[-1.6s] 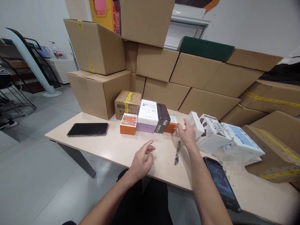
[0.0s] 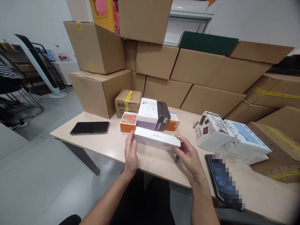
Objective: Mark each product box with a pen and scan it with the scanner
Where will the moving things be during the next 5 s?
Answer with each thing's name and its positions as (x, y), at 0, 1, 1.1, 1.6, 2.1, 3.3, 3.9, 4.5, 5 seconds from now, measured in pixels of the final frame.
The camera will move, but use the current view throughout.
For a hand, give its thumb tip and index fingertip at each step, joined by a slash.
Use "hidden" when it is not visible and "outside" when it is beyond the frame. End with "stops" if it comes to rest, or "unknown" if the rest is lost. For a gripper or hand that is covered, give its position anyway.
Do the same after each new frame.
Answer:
pen: (177, 158) (181, 148) (181, 148) (192, 148) (195, 146) (206, 133) (194, 131) (201, 134) (185, 149)
left hand: (133, 140)/(133, 131) (141, 143)/(138, 133) unknown
right hand: (175, 147)/(174, 137) (182, 150)/(176, 145) (182, 151)/(176, 147) (192, 149)/(190, 144) (185, 143)/(182, 142) (187, 129)/(182, 134) (178, 130)/(175, 134) (185, 129)/(181, 133) (189, 149)/(184, 141)

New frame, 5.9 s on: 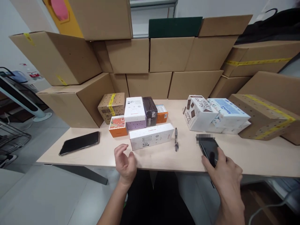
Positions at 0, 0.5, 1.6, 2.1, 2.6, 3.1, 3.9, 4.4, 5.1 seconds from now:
slim white product box: (151, 136) (151, 136) (151, 136) (151, 136) (151, 136) (151, 136) (151, 140) (169, 99) (158, 103)
black handheld scanner: (211, 153) (177, 147) (163, 145) (163, 146) (174, 143) (203, 151) (207, 153) stops
left hand: (132, 153)/(128, 147) (159, 155)/(157, 139) (156, 157)/(155, 137) (156, 157)/(154, 137) (155, 157)/(153, 138) (156, 158)/(159, 140) (157, 158)/(166, 152) (158, 158)/(168, 154) (158, 158)/(168, 154)
right hand: (204, 155)/(219, 149) (171, 155)/(188, 141) (162, 154)/(178, 140) (161, 154)/(177, 140) (170, 154)/(190, 141) (199, 155)/(213, 145) (171, 140)/(167, 129) (175, 107)/(181, 101) (196, 111)/(206, 107)

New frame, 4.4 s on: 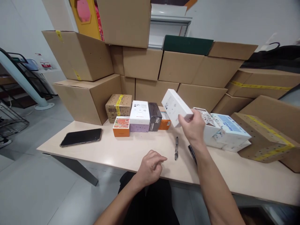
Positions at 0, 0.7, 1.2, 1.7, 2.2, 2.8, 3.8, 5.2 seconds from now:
slim white product box: (177, 108) (165, 109) stops
pen: (177, 148) (177, 148) (177, 148) (177, 148) (177, 148) (177, 148) (177, 148) (183, 138)
Su-per Meal box: (208, 125) (208, 125) (199, 124) (217, 136) (152, 145) (153, 148) (151, 145) (153, 145)
left hand: (158, 163)/(168, 161) (158, 163)/(168, 161) (158, 163)/(168, 161) (147, 153)/(150, 146) (128, 144)/(130, 137) (132, 148)/(132, 139) (135, 147)/(136, 136) (142, 153)/(146, 148)
right hand: (180, 116)/(187, 111) (199, 122)/(210, 120) (195, 123)/(202, 118) (226, 153)/(243, 139) (168, 148)/(168, 133) (173, 152)/(172, 140) (177, 148)/(172, 144) (171, 136)/(171, 137)

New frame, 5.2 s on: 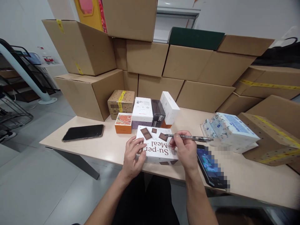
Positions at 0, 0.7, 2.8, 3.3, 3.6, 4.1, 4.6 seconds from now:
pen: (188, 137) (182, 137) hidden hidden (177, 159) stops
black handheld scanner: (212, 166) (212, 166) hidden (206, 163) (209, 167) (178, 157) (171, 157)
Su-per Meal box: (157, 144) (155, 143) (156, 143) (156, 144) (156, 144) (151, 138) (151, 138)
left hand: (144, 151)/(148, 146) (144, 151)/(148, 146) (148, 152)/(148, 145) (149, 152)/(148, 145) (146, 152)/(147, 145) (157, 157)/(162, 146) (155, 155)/(158, 137)
right hand: (175, 134)/(175, 136) (168, 135)/(167, 141) unknown

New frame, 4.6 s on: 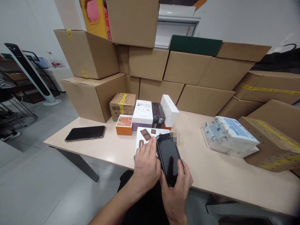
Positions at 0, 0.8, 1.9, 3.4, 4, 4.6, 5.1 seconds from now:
black handheld scanner: (169, 158) (169, 156) (169, 156) (203, 168) (211, 170) stops
Su-per Meal box: (150, 138) (150, 138) (150, 138) (150, 138) (150, 138) (154, 147) (198, 177)
left hand: (154, 157)/(157, 138) (156, 160)/(160, 145) (157, 159)/(162, 147) (158, 159)/(162, 148) (139, 147)/(134, 138) (137, 159)/(134, 143) (159, 180)/(161, 155)
right hand: (162, 170)/(179, 160) (163, 168)/(179, 158) (162, 169)/(179, 158) (192, 174)/(215, 169) (204, 174)/(220, 170) (172, 162)/(171, 158) (224, 186)/(228, 164)

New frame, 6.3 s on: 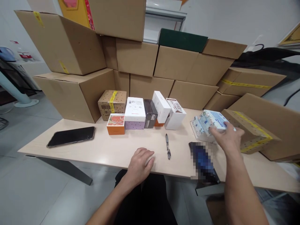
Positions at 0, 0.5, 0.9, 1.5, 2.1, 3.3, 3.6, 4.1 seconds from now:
pen: (168, 146) (168, 146) (168, 146) (168, 146) (168, 146) (168, 146) (170, 136) (188, 130)
blue and white tissue pack: (216, 123) (163, 143) (146, 142) (148, 138) (150, 139) (150, 146) stops
left hand: (153, 158)/(156, 154) (133, 144)/(132, 139) (127, 140)/(128, 134) (135, 148)/(132, 137) (135, 150)/(137, 136) (133, 156)/(130, 161) (139, 159)/(141, 150) (146, 157)/(149, 151)
right hand: (210, 126)/(224, 123) (169, 157)/(172, 139) (162, 150)/(165, 136) (161, 150)/(164, 138) (163, 150)/(162, 139) (175, 145)/(174, 148) (167, 144)/(166, 139) (182, 140)/(185, 139)

